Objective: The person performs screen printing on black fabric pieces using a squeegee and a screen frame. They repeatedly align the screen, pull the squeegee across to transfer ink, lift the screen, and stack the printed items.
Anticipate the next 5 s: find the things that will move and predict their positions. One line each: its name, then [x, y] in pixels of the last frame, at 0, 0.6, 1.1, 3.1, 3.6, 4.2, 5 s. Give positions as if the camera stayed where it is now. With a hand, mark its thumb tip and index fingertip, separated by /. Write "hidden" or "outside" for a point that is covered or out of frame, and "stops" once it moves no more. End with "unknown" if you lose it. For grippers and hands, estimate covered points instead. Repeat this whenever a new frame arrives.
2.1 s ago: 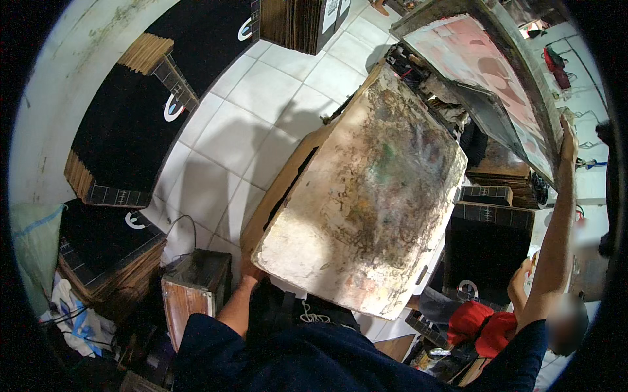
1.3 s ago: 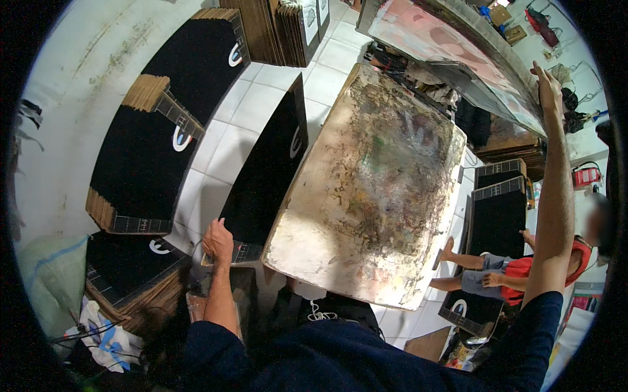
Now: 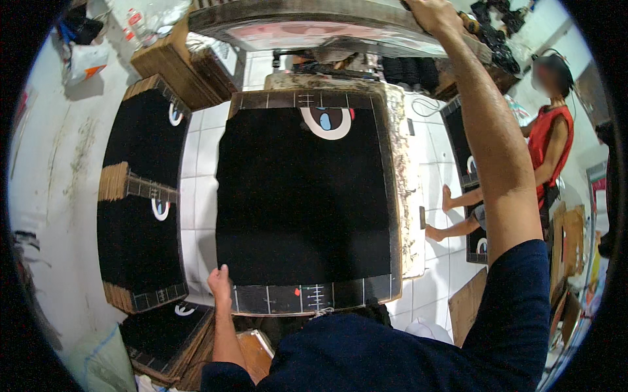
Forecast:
screen printing frame: [329, 29] [332, 27] [330, 23] [342, 110] [322, 145] stops
wooden squeegee: hidden hidden hidden [368, 56] [353, 86] [363, 117] [359, 102]
board with black fabric: [306, 196] [333, 189] [333, 186] [344, 204] stops
left hand: [224, 265]/[224, 278] [257, 256]/[243, 256] [255, 252]/[234, 249] [209, 162]/[229, 150] [241, 209]/[228, 212] [251, 203]/[228, 205] [249, 207]/[229, 208]
right hand: outside/[417, 0] outside outside [390, 128]/[394, 124] [355, 93]/[353, 71] [362, 127]/[364, 117] [363, 106]/[359, 98]

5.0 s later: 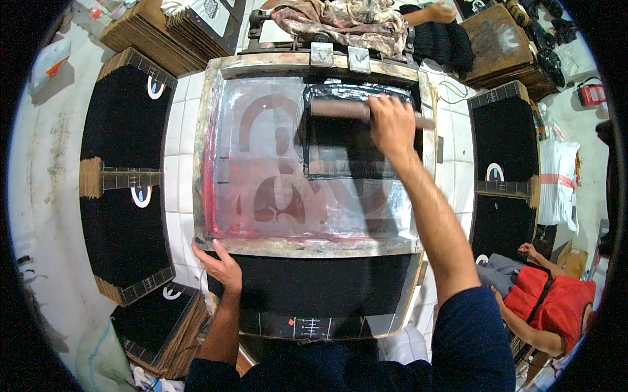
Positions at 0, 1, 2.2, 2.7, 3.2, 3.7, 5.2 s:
screen printing frame: [309, 157] [313, 162] [319, 162] [316, 163] [327, 191] [313, 9] outside
wooden squeegee: [369, 115] [372, 83] [387, 157] [368, 71] [387, 89] stops
left hand: [214, 241]/[193, 239] [214, 243]/[193, 242] [239, 253]/[187, 235] [242, 255]/[186, 241] [234, 261]/[165, 245] [228, 254]/[229, 256] [99, 339]/[101, 339]
right hand: [375, 113]/[371, 102] [372, 90]/[370, 77] [387, 156]/[384, 136] [378, 84]/[373, 54] [381, 252]/[400, 231] unknown

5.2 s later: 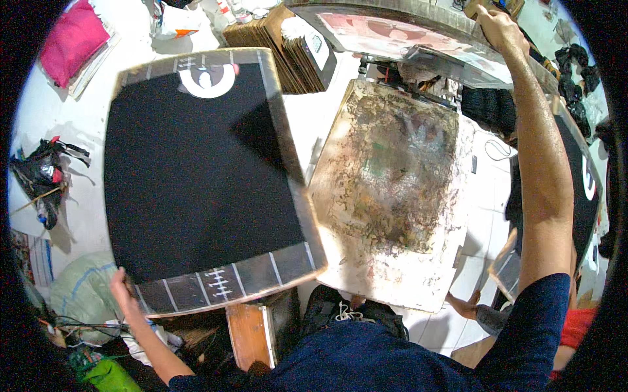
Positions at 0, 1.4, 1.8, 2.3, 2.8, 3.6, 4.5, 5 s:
screen printing frame: [417, 41] [418, 45] [419, 32] [434, 39] [448, 43] [393, 164] [332, 142] [370, 169]
board with black fabric: [206, 181] [380, 210] [385, 206] stops
small spray bottle: hidden hidden hidden hidden hidden hidden [398, 216] [490, 229]
left hand: [121, 266]/[124, 268] [298, 249]/[276, 240] [354, 218]/[341, 190] [433, 160]/[433, 136] [437, 128]/[427, 105] [315, 192]/[322, 197] [298, 192]/[300, 195] [306, 199]/[308, 203]
right hand: [479, 5]/[493, 20] [497, 3]/[504, 19] [496, 1]/[504, 12] outside [490, 9]/[499, 14] [476, 250]/[478, 246] [397, 224]/[404, 210] [486, 226]/[486, 218]

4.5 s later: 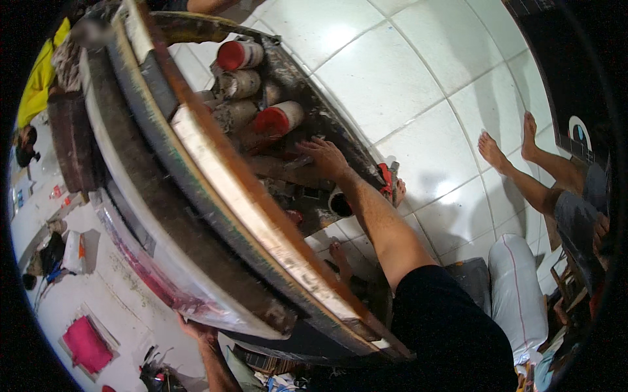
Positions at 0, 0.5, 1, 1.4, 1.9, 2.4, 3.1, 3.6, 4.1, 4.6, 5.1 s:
screen printing frame: [157, 220] [198, 188] [187, 182] [186, 184] [197, 191] [181, 219] [192, 189] [147, 235] [160, 214] [166, 208] [170, 203]
wooden squeegee: [72, 142] [72, 142] [72, 142] [72, 142] [72, 142] [72, 142] [76, 155] [98, 165] [145, 201] [99, 122] [91, 127]
small spray bottle: [299, 163] [395, 218] [191, 365] [194, 375] [371, 164] [322, 154] hidden hidden hidden hidden hidden
left hand: [175, 309]/[185, 296] [186, 300]/[198, 286] [189, 292]/[206, 276] [188, 293]/[205, 277] [184, 302]/[192, 291] [180, 309]/[188, 296] [188, 299]/[207, 288] [214, 304]/[190, 298] [224, 293]/[199, 287] [228, 295]/[203, 289] [230, 296]/[205, 290]
right hand: [309, 170]/[299, 146] [361, 224]/[346, 172] [162, 354]/[180, 336] [167, 366]/[175, 349] [369, 167]/[368, 153] [314, 176]/[305, 165] [80, 123]/[47, 117] [108, 166]/[94, 152] [157, 207]/[139, 194] [109, 127]/[96, 115] [100, 124]/[87, 127]

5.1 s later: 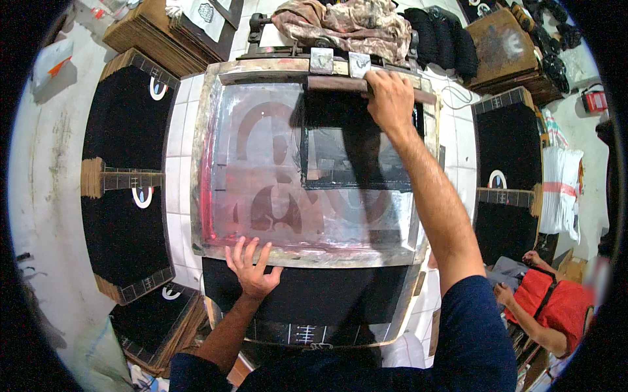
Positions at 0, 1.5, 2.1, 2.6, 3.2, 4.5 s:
screen printing frame: [309, 165] [311, 167] [313, 169] [316, 173] [312, 171] [362, 2]
wooden squeegee: [371, 89] [368, 89] [372, 183] [378, 154] [369, 92] hidden
right hand: [372, 96]/[370, 84] [368, 91]/[365, 78] [374, 184]/[370, 174] [382, 159]/[379, 141] [370, 100]/[368, 74] unknown

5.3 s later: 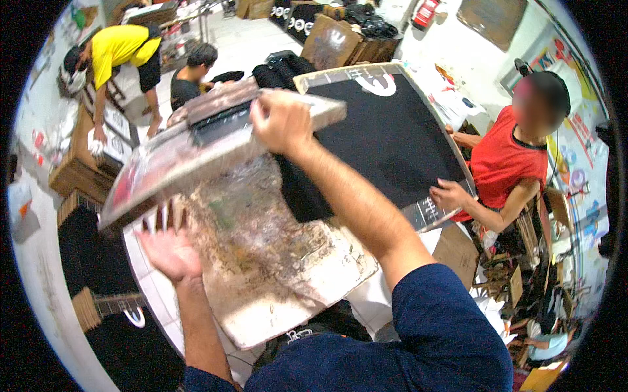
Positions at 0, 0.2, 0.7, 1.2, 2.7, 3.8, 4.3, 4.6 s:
screen printing frame: [216, 152] [243, 179] [239, 190] [237, 191] [227, 190] stops
long metal spatula: hidden hidden hidden [352, 209] [360, 223] [361, 221] hidden hidden
left hand: [136, 229]/[146, 207] [164, 261]/[177, 250] [189, 282]/[194, 290] [186, 284]/[191, 288] [232, 292]/[233, 296] [239, 295]/[233, 293] [181, 343]/[179, 344] [159, 368]/[161, 370]
right hand: [254, 107]/[264, 111] [299, 169]/[299, 160] [338, 253]/[337, 261] [351, 172]/[348, 181] [367, 244]/[397, 247] [375, 250]/[364, 256] [326, 236]/[345, 228] [190, 213]/[193, 196]

